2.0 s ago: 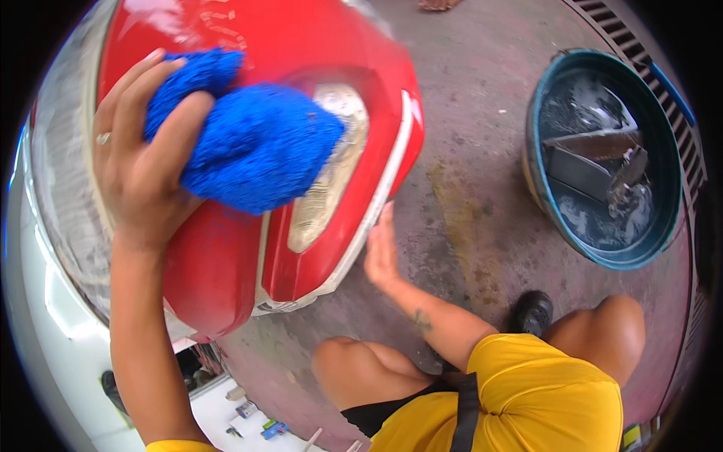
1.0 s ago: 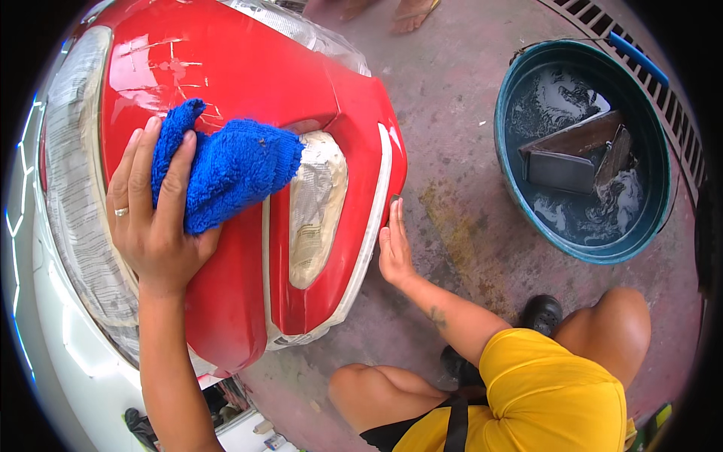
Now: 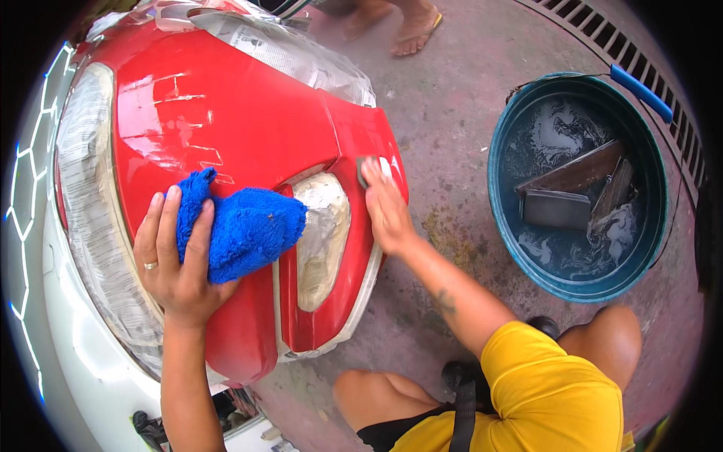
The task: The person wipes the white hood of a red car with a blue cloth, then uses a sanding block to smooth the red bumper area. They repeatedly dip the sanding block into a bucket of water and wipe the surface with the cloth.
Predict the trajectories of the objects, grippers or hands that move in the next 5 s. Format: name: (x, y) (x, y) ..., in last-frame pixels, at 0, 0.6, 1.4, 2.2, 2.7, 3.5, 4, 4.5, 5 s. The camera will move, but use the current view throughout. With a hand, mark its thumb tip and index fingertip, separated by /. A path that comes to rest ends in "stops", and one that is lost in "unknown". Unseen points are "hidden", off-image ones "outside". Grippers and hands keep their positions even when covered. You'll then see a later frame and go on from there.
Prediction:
blue microfiber cloth: (239, 228) (248, 215) (249, 217) (240, 221) (243, 227) (240, 231) stops
small dark sanding block: (365, 172) (510, 165) (662, 184) (476, 101) (333, 94) (323, 93) (364, 106) (366, 143) (365, 173)
left hand: (235, 240)/(203, 196) (241, 232)/(216, 190) (239, 232)/(214, 191) (235, 236)/(209, 194) (244, 243)/(209, 203) (247, 252)/(210, 211) (244, 251)/(207, 211) (243, 249)/(206, 212) (237, 244)/(211, 207)
right hand: (366, 178)/(362, 153) (594, 161)/(587, 145) (665, 199)/(665, 179) (462, 161)/(468, 149) (338, 123)/(337, 104) (328, 114)/(329, 98) (352, 116)/(351, 104) (365, 157)/(369, 137) (361, 202)/(365, 170)

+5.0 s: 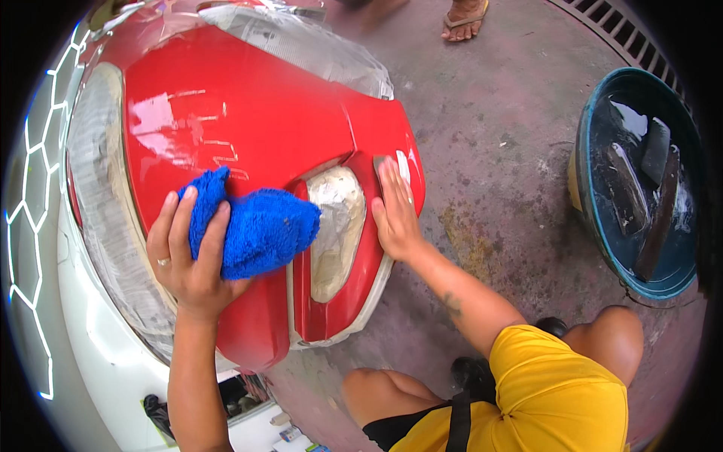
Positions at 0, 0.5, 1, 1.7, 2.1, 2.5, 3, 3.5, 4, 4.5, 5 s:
blue microfiber cloth: (255, 228) (238, 203) (239, 221) (250, 210) (256, 203) (250, 212) (247, 208) (254, 252) (245, 282) (248, 275) (250, 275)
small dark sanding block: (382, 167) (394, 154) (400, 166) (389, 147) (401, 177) (402, 179) (393, 209) (396, 170) hidden hidden hidden
left hand: (251, 239)/(225, 203) (227, 226)/(249, 202) (241, 228)/(232, 213) (245, 214)/(233, 200) (247, 206)/(234, 191) (249, 220)/(234, 199) (238, 224)/(237, 201) (239, 255)/(231, 251) (239, 279)/(226, 284) stops
right hand: (377, 196)/(382, 164) (386, 192)/(379, 161) (393, 191)/(378, 164) (396, 186)/(374, 163) (404, 204)/(382, 179) (387, 223)/(389, 189) (384, 231)/(381, 200) (389, 206)/(381, 175) (374, 248)/(386, 221) (366, 252)/(380, 224) (385, 187)/(401, 157)

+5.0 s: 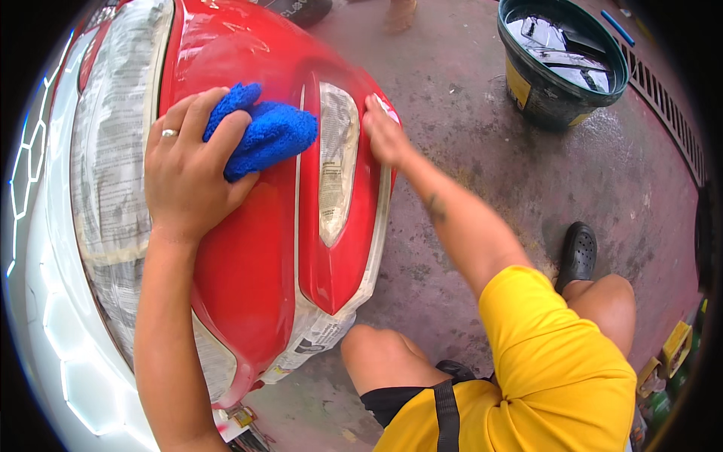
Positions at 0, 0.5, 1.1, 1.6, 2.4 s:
blue microfiber cloth: (263, 132) (259, 135) (267, 145) stops
small dark sanding block: hidden hidden (364, 226) (365, 213) (367, 191)
right hand: (363, 123)/(370, 103) (353, 217)/(362, 186) (350, 257)/(352, 227) (361, 260)/(362, 229) (368, 222)/(351, 210)

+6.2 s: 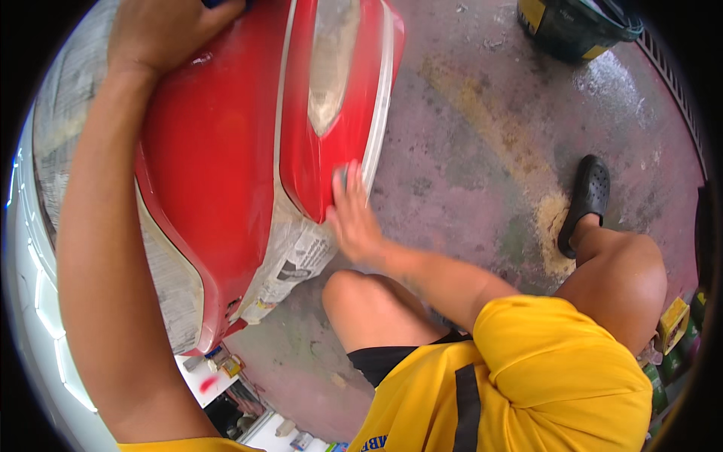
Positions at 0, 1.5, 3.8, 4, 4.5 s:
blue microfiber cloth: (224, 3) outside hidden hidden hidden
small dark sanding block: (345, 181) (346, 137) (357, 150) (328, 192) (335, 212)
left hand: (224, 4)/outside (211, 13)/outside unknown
right hand: (327, 212)/(335, 175) (344, 154)/(358, 115) (350, 152)/(358, 125) (315, 201)/(326, 182) (319, 221)/(337, 200)

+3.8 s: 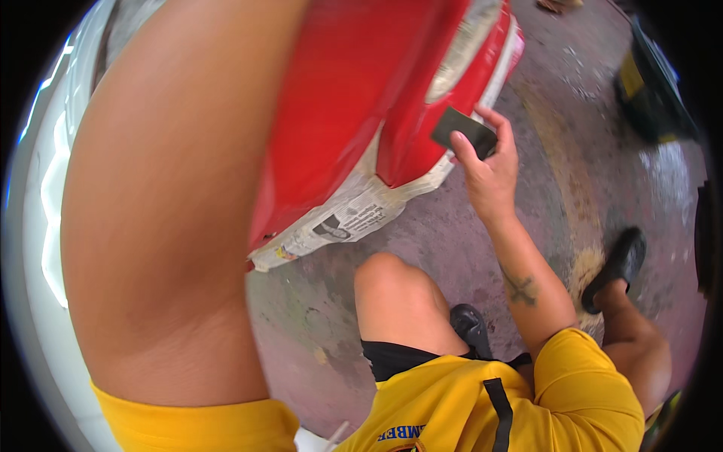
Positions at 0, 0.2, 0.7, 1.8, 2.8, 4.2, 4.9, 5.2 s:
small dark sanding block: (463, 132) (412, 162) (406, 185) (405, 121) hidden outside (464, 56) (464, 94)
right hand: (458, 131)/(470, 110) (395, 166)/(413, 152) (385, 188)/(412, 175) (400, 129)/(417, 103) (430, 16)/(452, 3) outside (529, 27)/(528, 18) (447, 113)/(464, 90)

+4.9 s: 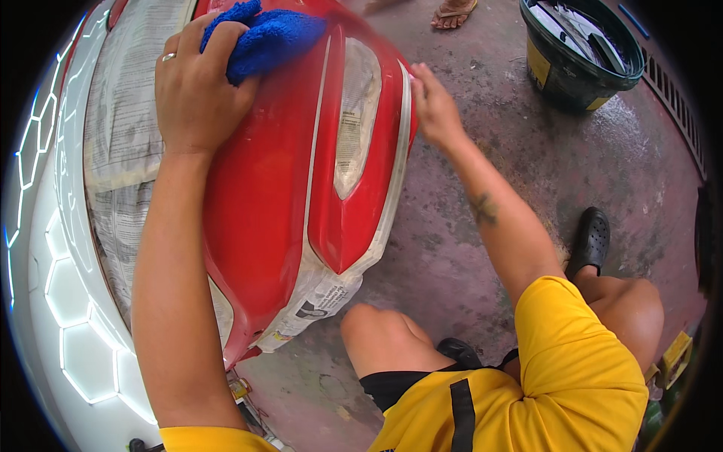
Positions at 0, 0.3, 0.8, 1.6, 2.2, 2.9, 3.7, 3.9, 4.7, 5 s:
blue microfiber cloth: (265, 40) (267, 47) (268, 46) (262, 81) (272, 70) outside (252, 8) (255, 2) (289, 217) (266, 23)
small dark sanding block: (365, 139) (380, 169) (398, 60) (344, 18) outside (577, 15) (598, 23) (593, 29) stops
left hand: (245, 60)/(246, 28) (247, 69)/(247, 35) (249, 71)/(248, 37) (253, 97)/(243, 80) (261, 104)/(254, 67) outside outside outside (317, 207)/(296, 183) (316, 32)/outside
right hand: (414, 80)/(415, 66) (369, 192)/(379, 164) (398, 88)/(386, 61) (337, 32)/(342, 22) outside (582, 7)/outside (587, 16)/(593, 19) (582, 22)/(587, 24) (579, 21)/(585, 23) (586, 27)/(591, 27)

